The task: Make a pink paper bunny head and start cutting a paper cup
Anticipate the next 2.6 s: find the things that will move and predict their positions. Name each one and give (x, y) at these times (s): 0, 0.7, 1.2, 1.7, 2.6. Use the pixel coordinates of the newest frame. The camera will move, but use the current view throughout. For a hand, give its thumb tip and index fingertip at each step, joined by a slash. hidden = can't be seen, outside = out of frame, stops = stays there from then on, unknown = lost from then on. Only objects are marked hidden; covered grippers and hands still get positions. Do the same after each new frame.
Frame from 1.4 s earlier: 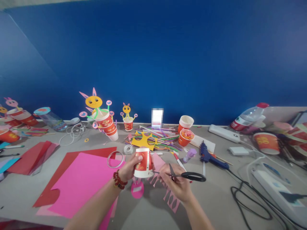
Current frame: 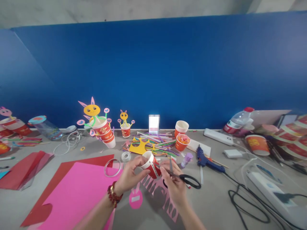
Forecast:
red and white paper cup: (152, 165) (147, 161) (147, 159) (149, 159) (151, 159)
black-handled scissors: (177, 177) (172, 181) (169, 178) (168, 177) (167, 180)
left hand: (149, 169)/(144, 172) (148, 169)/(150, 172) (147, 169)/(151, 171) (147, 171)/(149, 171) (147, 170)/(151, 174)
right hand: (163, 168)/(159, 170) (157, 170)/(155, 174) (156, 167)/(154, 176) (158, 168)/(152, 177) (156, 170)/(152, 173)

